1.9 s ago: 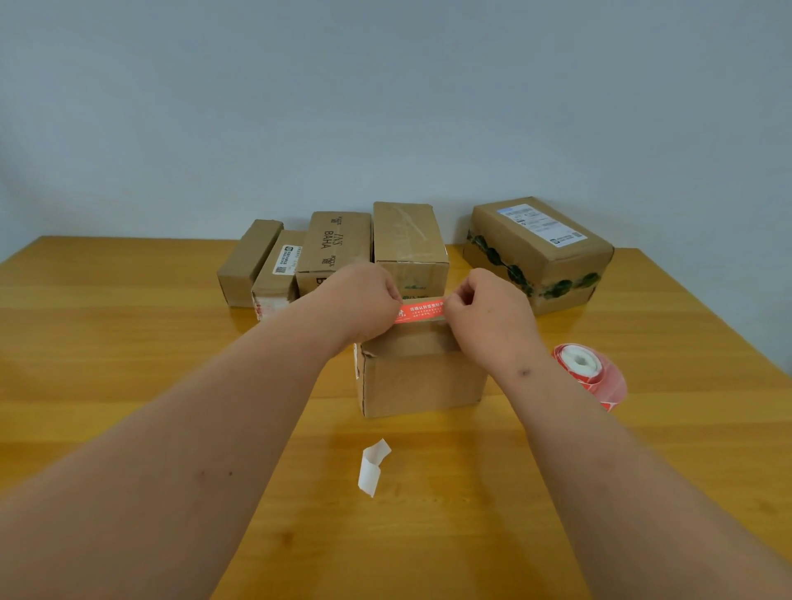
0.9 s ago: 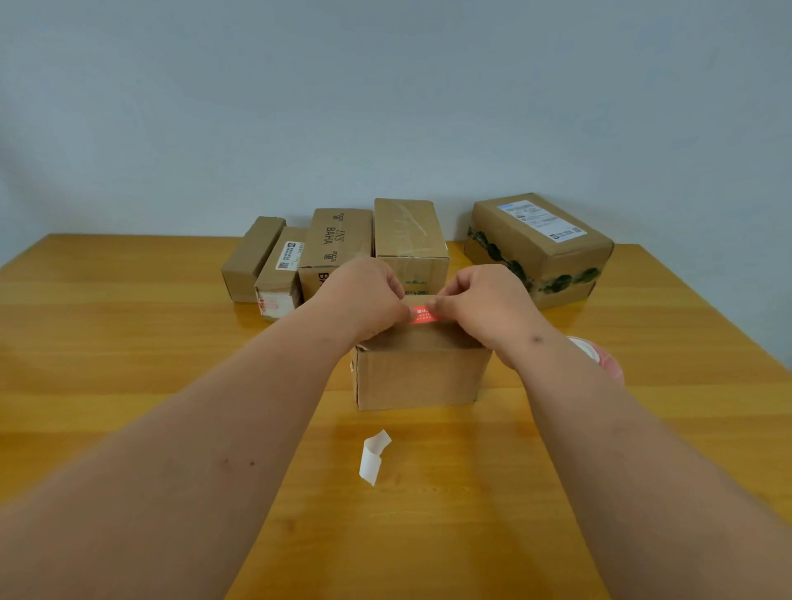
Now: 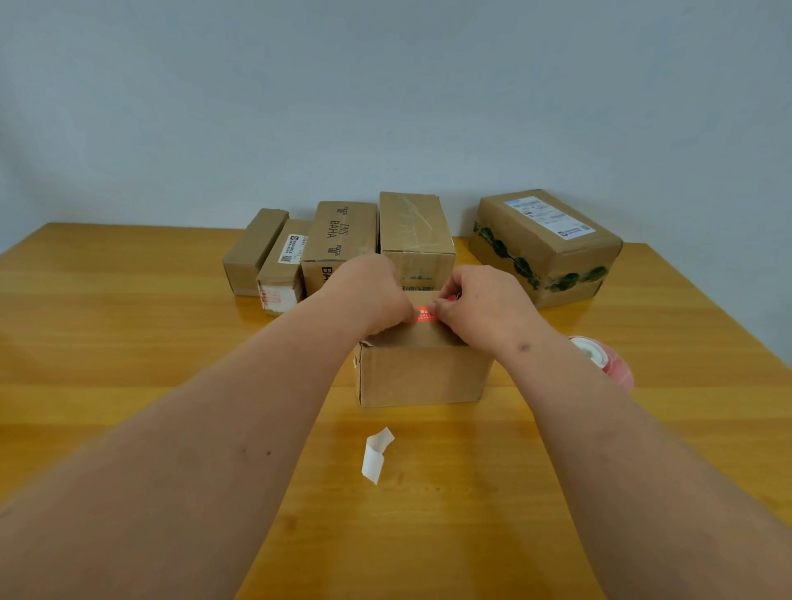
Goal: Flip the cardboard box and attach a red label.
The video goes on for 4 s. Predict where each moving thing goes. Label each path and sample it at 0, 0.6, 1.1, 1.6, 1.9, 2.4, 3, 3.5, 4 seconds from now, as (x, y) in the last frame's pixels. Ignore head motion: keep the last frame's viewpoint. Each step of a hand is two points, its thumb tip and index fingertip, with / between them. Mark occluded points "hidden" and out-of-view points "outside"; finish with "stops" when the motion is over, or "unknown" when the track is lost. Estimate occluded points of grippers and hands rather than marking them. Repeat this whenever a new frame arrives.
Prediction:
red label: (424, 314) (423, 314) (402, 324) stops
roll of red labels: (594, 359) (594, 359) (594, 359) (594, 359) (594, 359) (594, 359) (594, 359) (594, 359) (593, 394)
left hand: (415, 312)/(398, 309) (382, 302)/(399, 297) (392, 308)/(393, 289) (385, 307)/(363, 285) (364, 308)/(347, 302) (346, 316)/(338, 305) (413, 270)/(411, 235) (565, 388)/(565, 372) (582, 391)/(581, 372)
right hand: (430, 296)/(437, 298) (453, 298)/(448, 289) (455, 301)/(444, 296) (465, 306)/(471, 281) (438, 308)/(447, 284) (424, 310)/(439, 293) (600, 323)/(570, 281) (610, 405)/(609, 396) (590, 400)/(602, 405)

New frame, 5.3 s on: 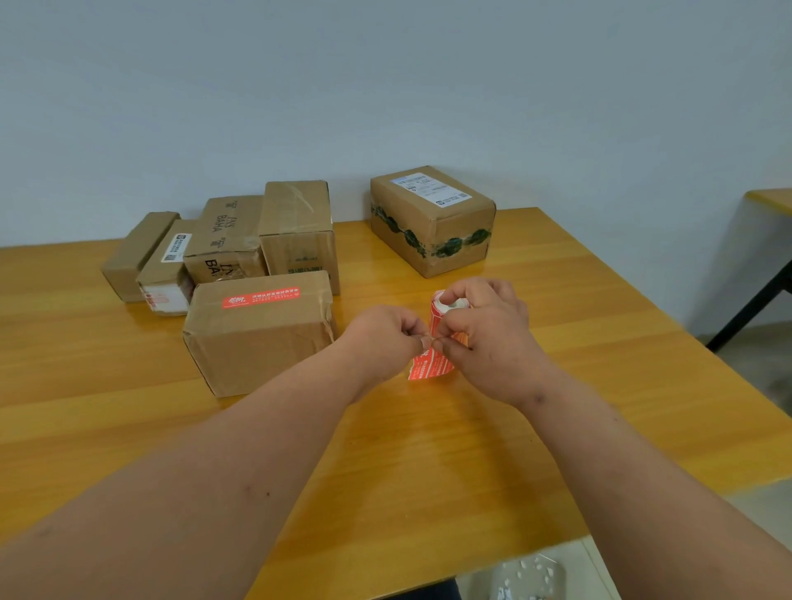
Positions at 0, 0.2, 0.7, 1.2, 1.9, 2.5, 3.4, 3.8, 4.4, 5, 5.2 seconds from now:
red label: hidden hidden (422, 351) (423, 346) (423, 343) (421, 339) (424, 332) (421, 329) (427, 320) stops
left hand: (427, 339)/(429, 349) (427, 337)/(430, 346) (429, 324)/(427, 340) (440, 330)/(436, 337) (437, 322)/(430, 336) (432, 330)/(432, 338) (436, 329)/(432, 334) (427, 325)/(432, 329) (435, 330)/(430, 334) (431, 322)/(427, 328) (431, 319)/(427, 329)
right hand: (437, 340)/(436, 342) (437, 339)/(436, 339) (430, 337)/(431, 322) (435, 335)/(436, 327) (432, 335)/(435, 331) (428, 341)/(433, 327) (422, 336)/(430, 321) (422, 337)/(429, 323) (422, 332)/(429, 312) (426, 330)/(428, 305) (426, 332)/(432, 313)

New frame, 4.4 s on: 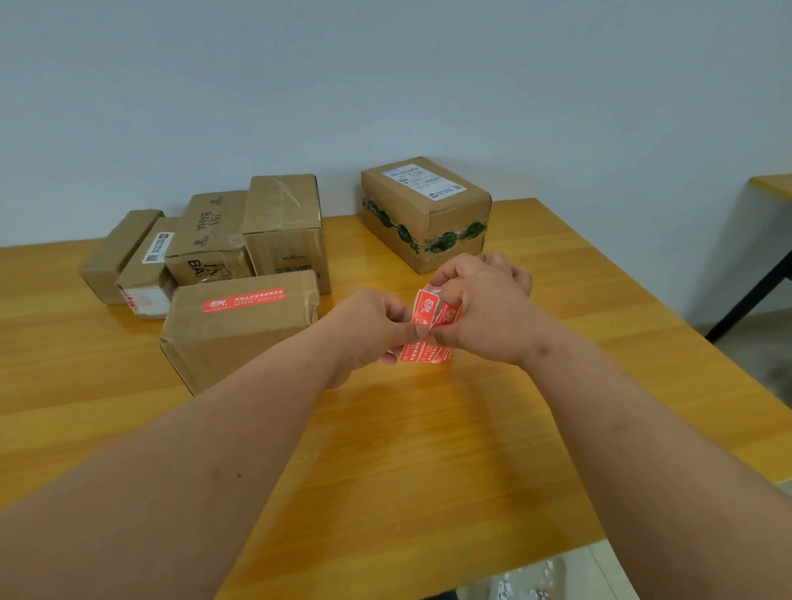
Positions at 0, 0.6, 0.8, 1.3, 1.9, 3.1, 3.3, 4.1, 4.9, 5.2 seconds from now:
left hand: (427, 331)/(422, 335) (424, 322)/(420, 328) (423, 319)/(419, 329) (424, 324)/(420, 330) (415, 320)/(416, 326) (419, 328)/(423, 320) (422, 329)/(420, 324) (419, 330)/(417, 317) (433, 334)/(426, 303) (435, 336)/(424, 301)
right hand: (413, 333)/(422, 311) (419, 331)/(421, 305) (418, 333)/(424, 312) (420, 333)/(424, 316) (419, 331)/(421, 317) (412, 334)/(439, 309) (412, 338)/(422, 315) (410, 338)/(427, 332) stops

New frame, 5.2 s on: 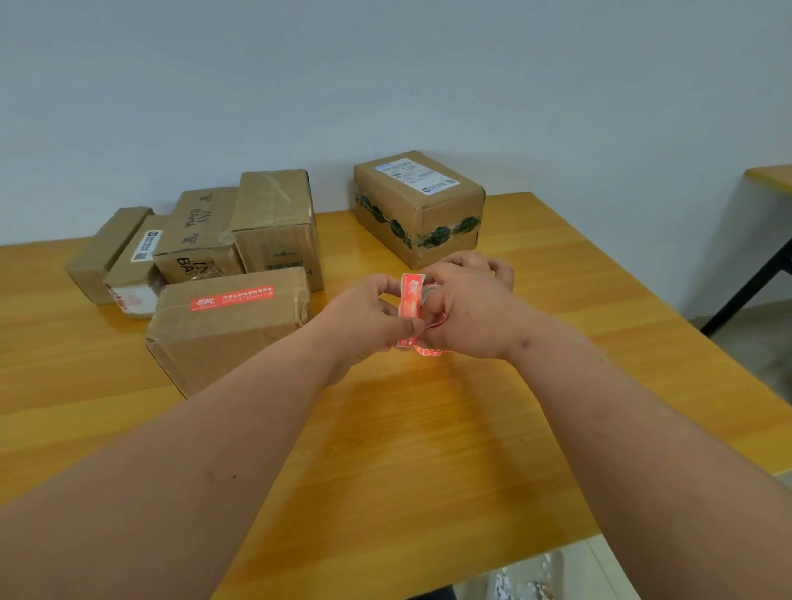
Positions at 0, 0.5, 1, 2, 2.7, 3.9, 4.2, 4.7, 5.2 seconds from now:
roll of red labels: (432, 323) (431, 323) (429, 323) (404, 327) stops
red label: (410, 307) (412, 302) (401, 298) (392, 300) (269, 309) (237, 324) (237, 324) (240, 330) (247, 310)
left hand: (427, 332)/(416, 297) (422, 334)/(411, 302) (413, 331)/(401, 299) (401, 339)/(397, 310) (294, 270)/(285, 278) (249, 299)/(247, 298) (239, 289)/(245, 300) (239, 293)/(242, 312) (227, 305)/(229, 313)
right hand: (406, 336)/(415, 330) (409, 341)/(415, 335) (415, 343)/(418, 336) (400, 263)/(409, 283) (262, 274)/(280, 282) (228, 287)/(232, 305) (235, 284)/(231, 299) (239, 289)/(235, 307) (285, 303)/(290, 321)

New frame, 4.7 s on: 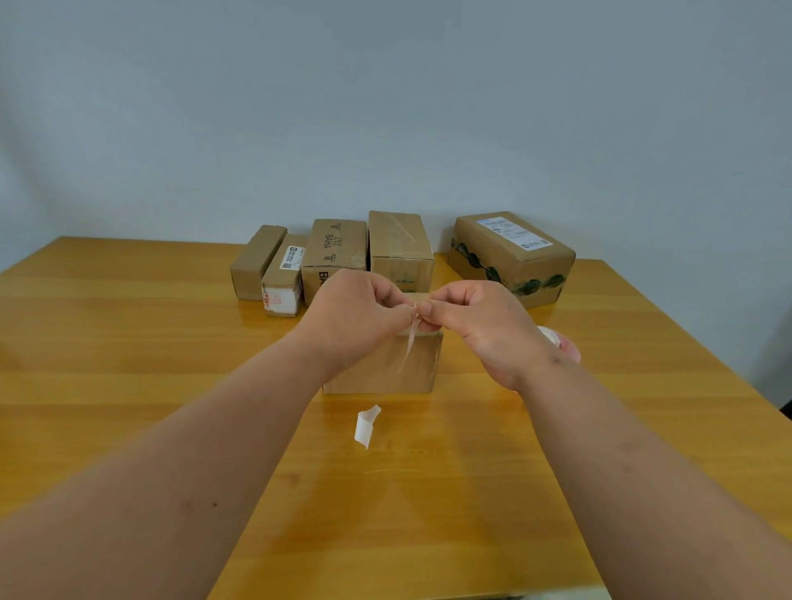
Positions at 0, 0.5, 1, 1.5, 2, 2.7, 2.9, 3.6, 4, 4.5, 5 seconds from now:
brown cardboard box with shipping label: (381, 345) (381, 345) (381, 345) (381, 345) (381, 345) (381, 345) (381, 345) (379, 342) (393, 321) (401, 319) (388, 344)
red label: (412, 334) (413, 320) (399, 313) (419, 319) (426, 336) (419, 323) (411, 326) (327, 263) (314, 249) (307, 252) (310, 276)
white label backing paper: hidden (431, 322) (455, 403) (419, 413) stops
left hand: (416, 305)/(415, 320) (402, 313)/(403, 319) (374, 299)/(383, 300) (390, 304)/(406, 305) (405, 317)/(417, 319) (407, 312)/(404, 316) (401, 317)/(402, 321) (319, 276)/(326, 263) (326, 271)/(316, 248) (349, 296)/(322, 256) (343, 298)/(312, 278)
right hand: (418, 302)/(413, 315) (440, 319)/(440, 335) (473, 393)/(478, 403) (444, 384)/(455, 390) (440, 340)/(430, 328) (430, 313)/(424, 303) (424, 335)/(417, 310) (404, 355)/(426, 270) (421, 288)/(440, 286) (458, 278)/(427, 326) (437, 295)/(432, 325)

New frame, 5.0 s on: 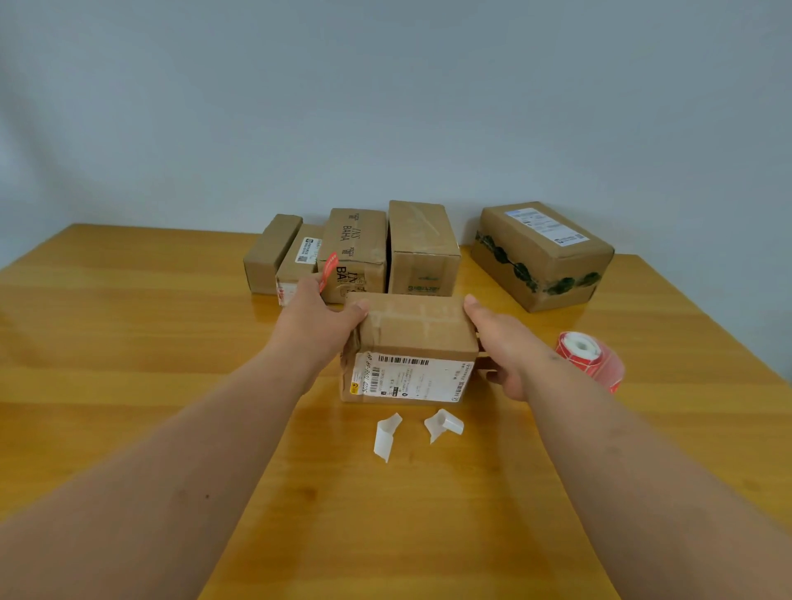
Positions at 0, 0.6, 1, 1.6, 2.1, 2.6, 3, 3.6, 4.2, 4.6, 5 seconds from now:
red label: (328, 272) (420, 275) (410, 283) (411, 287) (411, 309) (409, 317) stops
left hand: (364, 298)/(330, 275) (391, 268)/(403, 280) (400, 282)/(407, 288) (405, 285)/(410, 290) (392, 298)/(396, 311) (383, 306)/(383, 314) (387, 315)/(384, 319) (392, 312)/(389, 307) (400, 305)/(370, 311) (386, 308)/(373, 307) (374, 310)/(373, 309)
right hand: (465, 296)/(457, 326) (441, 253)/(433, 268) (417, 286)/(427, 271) (419, 284)/(420, 288) (422, 298)/(413, 300) (421, 313)/(429, 284) (425, 316)/(428, 289) (423, 319)/(440, 290) (413, 307)/(446, 296) (431, 316)/(443, 298) (430, 311)/(443, 300)

